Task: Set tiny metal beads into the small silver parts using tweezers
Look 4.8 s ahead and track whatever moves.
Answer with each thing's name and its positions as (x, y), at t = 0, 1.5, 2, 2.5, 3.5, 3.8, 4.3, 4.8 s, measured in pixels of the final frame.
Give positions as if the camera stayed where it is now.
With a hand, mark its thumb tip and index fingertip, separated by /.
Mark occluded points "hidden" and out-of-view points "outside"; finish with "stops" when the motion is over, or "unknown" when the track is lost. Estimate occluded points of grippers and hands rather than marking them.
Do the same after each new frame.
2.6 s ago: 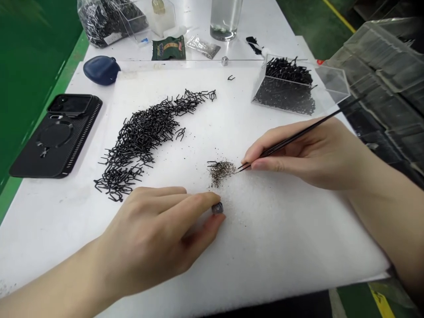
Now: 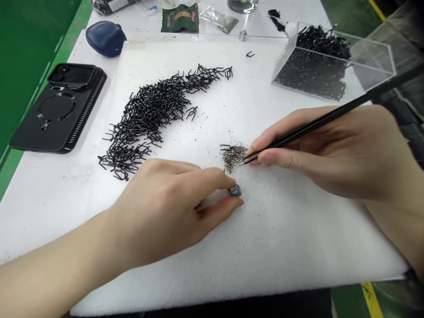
black tweezers: (331, 116) (327, 125) (328, 124) (327, 119) (321, 142) (319, 144) (316, 142) (326, 120)
left hand: (230, 194)/(231, 194) (229, 193)/(229, 189) (227, 194)/(226, 190) (227, 196)/(228, 192) (229, 195)/(222, 196) (227, 197)/(222, 199) (228, 197)/(224, 195) (225, 193)/(222, 193)
right hand: (254, 169)/(257, 157) (251, 163)/(256, 157) (251, 162)/(255, 156) (251, 162)/(255, 158) (256, 189)/(256, 182) (259, 191)/(256, 178) (253, 187)/(252, 179) (253, 163)/(255, 161)

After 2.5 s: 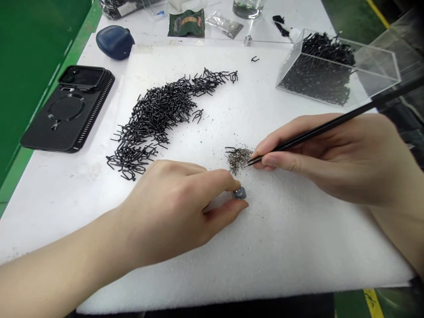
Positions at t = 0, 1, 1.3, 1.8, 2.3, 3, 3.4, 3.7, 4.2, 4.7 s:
black tweezers: (334, 124) (329, 146) (326, 148) (324, 146) (333, 125) (337, 131) (334, 129) (333, 138) (327, 146) (325, 140)
left hand: (232, 197)/(233, 194) (234, 197)/(227, 197) (232, 198)/(227, 200) (233, 199)/(229, 196) (230, 194)/(227, 194) (233, 193)/(227, 193) (232, 192)/(227, 193) (231, 193)/(226, 194) stops
right hand: (257, 164)/(261, 160) (262, 192)/(263, 184) (265, 193)/(262, 181) (258, 189)/(258, 181) (259, 165)/(261, 164) (259, 170)/(259, 171) (258, 168)/(261, 170) (263, 182)/(267, 183) (262, 190)/(263, 187) (263, 191)/(264, 185)

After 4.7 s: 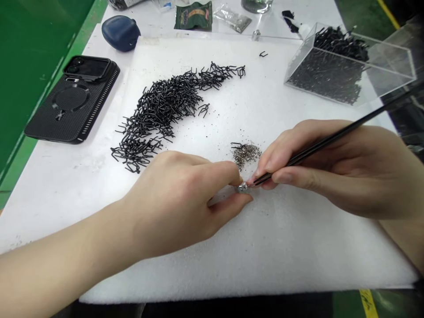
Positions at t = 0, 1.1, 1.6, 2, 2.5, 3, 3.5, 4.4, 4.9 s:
right hand: (269, 187)/(272, 180) (267, 184)/(271, 176) (267, 183)/(269, 178) (270, 184)/(271, 177) (267, 182)/(270, 177) (268, 181)/(270, 178) (268, 174)/(272, 166) (265, 168)/(268, 164) (266, 167)/(268, 163)

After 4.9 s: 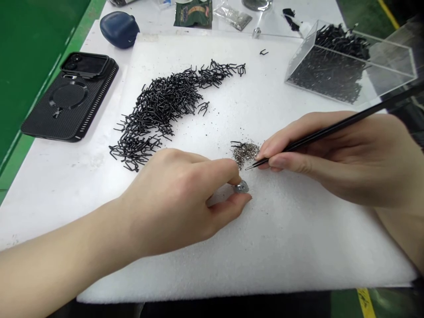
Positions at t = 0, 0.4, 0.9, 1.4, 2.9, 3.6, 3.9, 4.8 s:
black tweezers: (337, 126) (338, 126) (338, 124) (339, 136) (337, 137) (312, 157) stops
small square silver part: (242, 187) (242, 187) (242, 187) (242, 187) (242, 189) (239, 187) (239, 187) (241, 159)
small black U-shaped piece: (236, 144) (236, 144) (236, 144) (236, 144) (236, 144) (236, 144) (234, 143) (285, 106)
left hand: (236, 188)/(231, 191) (235, 190)/(229, 190) (236, 191)/(230, 190) (239, 192)/(230, 190) (237, 192)/(230, 192) (234, 190)/(238, 186) (234, 191)/(238, 187) (252, 176)/(255, 157)
right hand: (266, 165)/(268, 161) (266, 167)/(268, 162) (264, 165)/(269, 163) (267, 179)/(273, 176) (267, 177)/(273, 172) (297, 139)/(279, 136) (242, 137)/(240, 148) (281, 112)/(294, 84)

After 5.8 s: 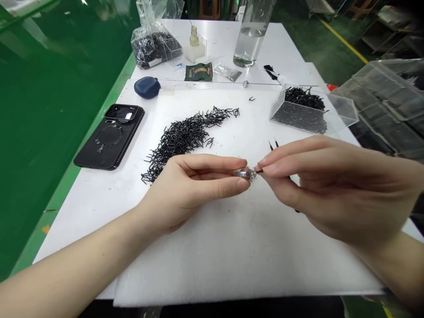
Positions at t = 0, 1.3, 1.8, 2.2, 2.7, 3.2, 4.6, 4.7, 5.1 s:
black tweezers: (285, 176) (285, 176) (285, 176) (285, 176) (285, 176) (285, 176) (328, 143) (316, 143) (304, 140)
small square silver part: (242, 174) (243, 176) (245, 186) (244, 184) (243, 177) (244, 185) (248, 204) (251, 215) (249, 207)
small black U-shaped piece: (259, 171) (255, 178) (258, 188) (258, 186) (260, 179) (339, 82) hidden hidden hidden
left hand: (252, 184)/(246, 166) (253, 189)/(248, 168) (251, 202)/(249, 180) (251, 201)/(247, 179) (254, 194)/(248, 173) (251, 195)/(247, 185) (251, 207)/(255, 205) (249, 214)/(261, 221) (251, 213)/(248, 217)
right hand: (268, 172)/(268, 180) (265, 180)/(267, 179) (263, 190)/(271, 192) (261, 190)/(269, 188) (261, 184)/(274, 178) (339, 88)/(343, 81) (285, 157)/(276, 155) (274, 164)/(272, 159) (265, 165)/(266, 165)

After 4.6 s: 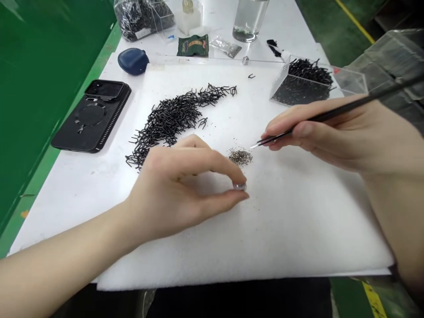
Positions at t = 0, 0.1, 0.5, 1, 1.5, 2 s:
black tweezers: (335, 113) (320, 117) (306, 116) (311, 119) stops
small square silver part: (240, 187) (243, 199) (241, 192) stops
left hand: (243, 190)/(247, 187) (241, 198)/(253, 205) (243, 197)/(240, 201) (237, 194)/(240, 198) stops
right hand: (283, 134)/(273, 133) (270, 144)/(269, 139) (260, 146)/(261, 146) (257, 153)/(257, 147) stops

